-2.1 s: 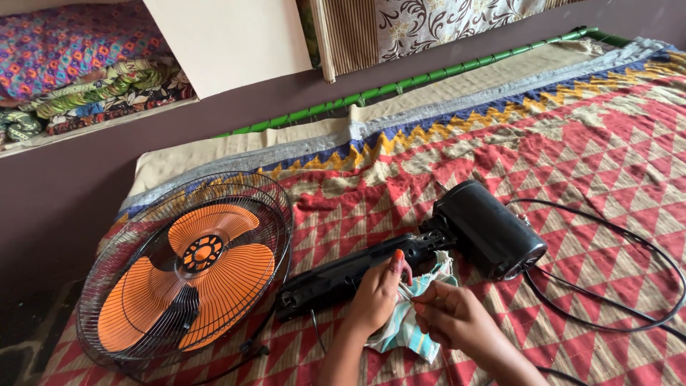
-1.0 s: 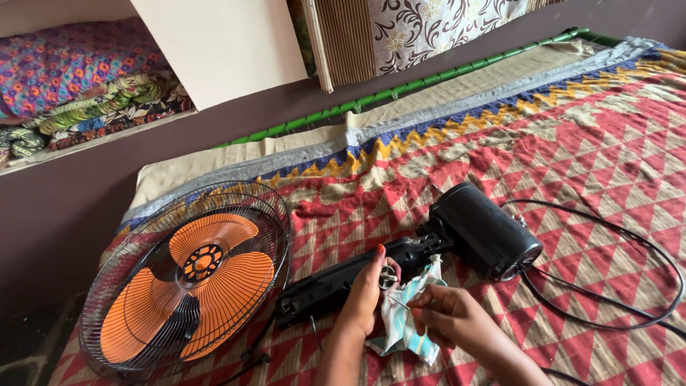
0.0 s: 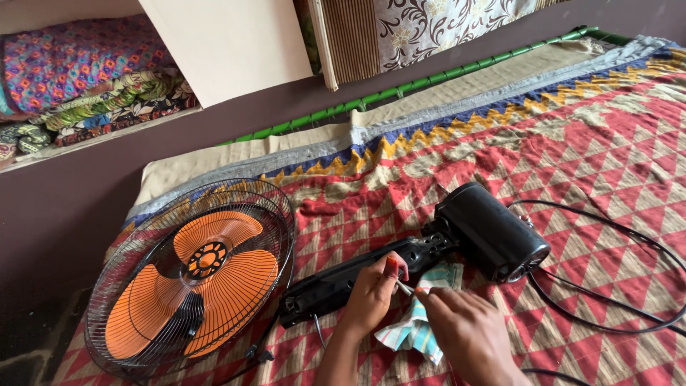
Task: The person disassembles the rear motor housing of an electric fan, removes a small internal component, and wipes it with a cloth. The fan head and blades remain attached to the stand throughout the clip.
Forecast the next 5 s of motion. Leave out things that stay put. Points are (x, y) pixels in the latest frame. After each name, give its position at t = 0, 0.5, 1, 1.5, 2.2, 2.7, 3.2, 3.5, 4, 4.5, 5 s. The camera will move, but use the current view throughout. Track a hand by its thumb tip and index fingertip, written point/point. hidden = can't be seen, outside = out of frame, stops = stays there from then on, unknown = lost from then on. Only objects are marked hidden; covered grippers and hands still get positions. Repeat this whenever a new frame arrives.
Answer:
white and teal striped cloth: (418, 320) (418, 320) (418, 320) (419, 319) (430, 329) (419, 331) (418, 317) (422, 323) (419, 328) (403, 336) (409, 334)
yellow-handled screwdriver: (416, 294) (432, 312) (446, 310) (457, 309) (450, 301) (426, 288) (424, 313) (433, 297) (440, 291) (438, 300) (432, 301)
small round fan part with metal shaft: (397, 279) (390, 283) hidden hidden (423, 278) (407, 271) (399, 282) (403, 281) (399, 283) stops
left hand: (392, 257)/(401, 282) (377, 261)/(397, 284) (418, 275)/(405, 277) (403, 259)/(404, 274) (419, 268)/(426, 274) (391, 258)/(419, 267) (392, 274)/(411, 270) (403, 284)/(412, 265) (403, 288)/(410, 275) (400, 288)/(406, 275) (386, 281)/(408, 279)
right hand: (426, 311)/(419, 291) (419, 316)/(416, 305) (487, 303)/(485, 289) (450, 313)/(450, 306) (436, 295)/(442, 285) (423, 311)/(414, 287) (416, 312)/(406, 291) (425, 308)/(412, 288) (445, 306)/(439, 291) (439, 305)/(429, 290) (435, 306)/(428, 295)

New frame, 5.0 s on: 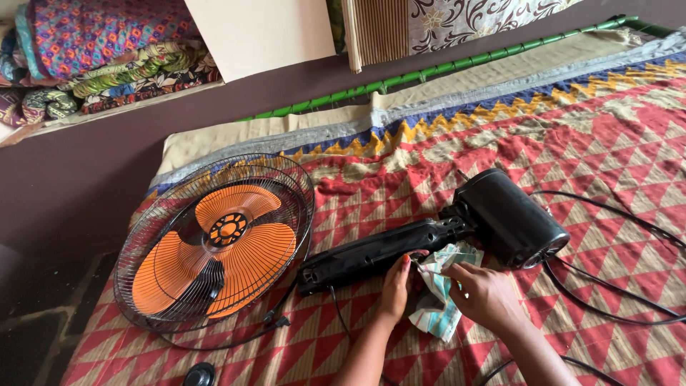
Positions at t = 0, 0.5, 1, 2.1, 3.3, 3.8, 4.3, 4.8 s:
white and teal striped cloth: (441, 294) (437, 290) (439, 278) (446, 271) (430, 282) (432, 280) (431, 282) (426, 283)
yellow-handled screwdriver: (450, 279) (445, 267) (427, 278) (425, 276) (427, 278) (431, 284) stops
right hand: (453, 283)/(446, 272) (449, 279)/(442, 267) (430, 291)/(425, 278) (430, 288)/(429, 283) (432, 288)/(430, 281) (432, 291)/(434, 281) (438, 285)/(443, 276) (434, 289)/(434, 277)

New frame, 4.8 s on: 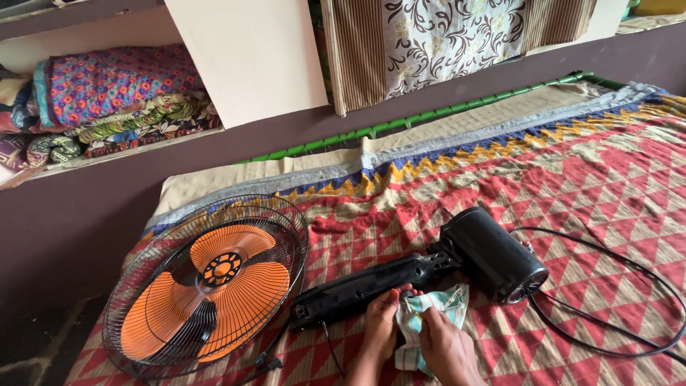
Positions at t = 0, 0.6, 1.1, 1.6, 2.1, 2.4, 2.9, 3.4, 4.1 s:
white and teal striped cloth: (416, 322) (419, 326) (418, 316) (415, 318) (411, 346) (412, 342) (409, 343) (428, 358) (393, 343)
yellow-handled screwdriver: (425, 324) (421, 327) (409, 324) (396, 320) (419, 345) (442, 331) (423, 342) (449, 332) hidden
small round fan part with metal shaft: (406, 296) (406, 299) (396, 301) (386, 303) (395, 310) (386, 307) (380, 327) (383, 315) (359, 296)
left hand: (395, 289)/(411, 286) (396, 291)/(413, 292) (396, 294)/(392, 297) (379, 291)/(388, 302) (389, 288)/(405, 304) (369, 284)/(395, 302) (368, 296)/(392, 325) (367, 296)/(392, 309) (335, 277)/(367, 295)
right hand: (424, 328)/(424, 315) (424, 325)/(421, 324) (420, 334)/(413, 316) (401, 340)/(398, 323) (431, 338)/(426, 338) (448, 331)/(443, 331) (410, 357)/(421, 337) (439, 344)/(437, 346) (409, 354)/(409, 338)

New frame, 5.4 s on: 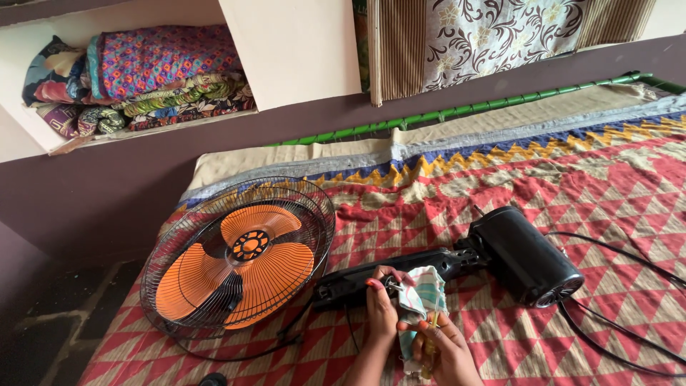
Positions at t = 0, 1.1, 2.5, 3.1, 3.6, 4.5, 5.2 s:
white and teal striped cloth: (420, 306) (425, 312) (419, 333) (422, 336) (423, 345) (424, 322) (425, 332)
yellow-handled screwdriver: (433, 328) (428, 334) (433, 312) (428, 306) (440, 310) (425, 325) (428, 309)
small round fan part with metal shaft: (390, 285) (401, 287) (392, 285) (402, 289) (416, 295) (405, 294) (417, 294)
left hand: (367, 281)/(398, 280) (375, 276)/(409, 283) (364, 273)/(400, 281) (378, 277)/(411, 287) (408, 279)/(414, 289) (384, 273)/(415, 296) (409, 276)/(418, 295)
right hand: (429, 326)/(422, 318) (410, 329)/(410, 320) (437, 318)/(431, 304) (437, 325)/(425, 304) (446, 319)/(432, 299) (424, 328)/(418, 325) (433, 329)/(429, 308)

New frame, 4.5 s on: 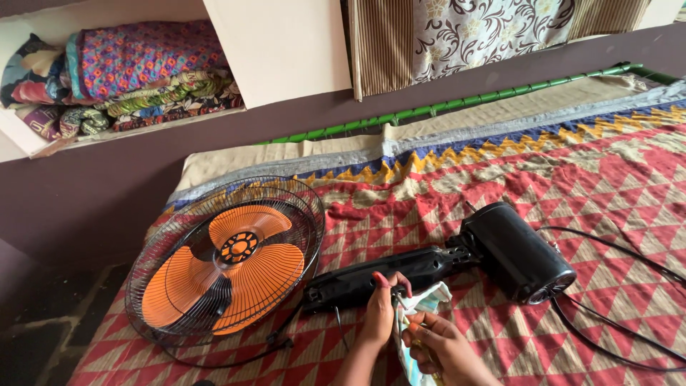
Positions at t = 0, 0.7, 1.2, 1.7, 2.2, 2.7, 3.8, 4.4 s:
white and teal striped cloth: (416, 322) (417, 332) (415, 332) (413, 329) (412, 337) (417, 331) (426, 327) (445, 337)
yellow-handled screwdriver: (417, 325) (420, 308) (425, 341) (428, 324) (417, 315) hidden hidden (470, 294)
small round fan part with metal shaft: (397, 294) (408, 294) (398, 295) (388, 289) (391, 292) (386, 288) (339, 257) (424, 288)
left hand: (375, 273)/(406, 296) (400, 276)/(409, 294) (377, 270)/(406, 303) (365, 271)/(396, 295) (363, 276)/(399, 287) (361, 275)/(394, 285) (360, 259)/(349, 249) (408, 282)/(433, 285)
right hand: (416, 328)/(410, 325) (425, 328)/(420, 307) (416, 324)/(416, 325) (420, 326)/(415, 315) (418, 323)/(414, 310) (418, 345)/(441, 344) (439, 320)/(440, 319) (444, 296)/(449, 292)

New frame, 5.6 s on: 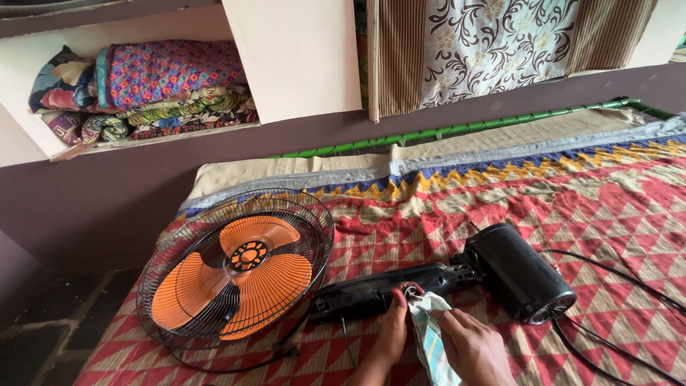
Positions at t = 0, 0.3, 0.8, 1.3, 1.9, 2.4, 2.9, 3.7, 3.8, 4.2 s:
white and teal striped cloth: (431, 341) (427, 340) (419, 336) (428, 347) (428, 366) (425, 355) (428, 363) (424, 355) (423, 359) (427, 370)
yellow-handled screwdriver: (431, 313) (426, 311) (428, 323) (445, 327) (436, 329) (429, 319) (432, 325) (436, 320) (434, 326) (435, 336)
small round fan part with metal shaft: (411, 293) (410, 296) (412, 296) (421, 301) (422, 313) hidden hidden (418, 310) (419, 310) (421, 320)
left hand: (391, 290)/(420, 294) (394, 290)/(421, 295) (398, 287)/(421, 297) (409, 287)/(422, 297) (417, 300)/(425, 305) (414, 298)/(421, 306) (414, 298)/(422, 307) (411, 297)/(424, 309) (412, 298)/(422, 308) (418, 305)/(424, 320)
right hand: (441, 330)/(433, 312) (440, 335)/(430, 314) (430, 335)/(423, 325) (442, 337)/(428, 311) (438, 338)/(431, 329) (436, 343)/(429, 319) (434, 340)/(427, 328) (434, 341)/(427, 321) (432, 338)/(427, 322) (436, 339)/(429, 336)

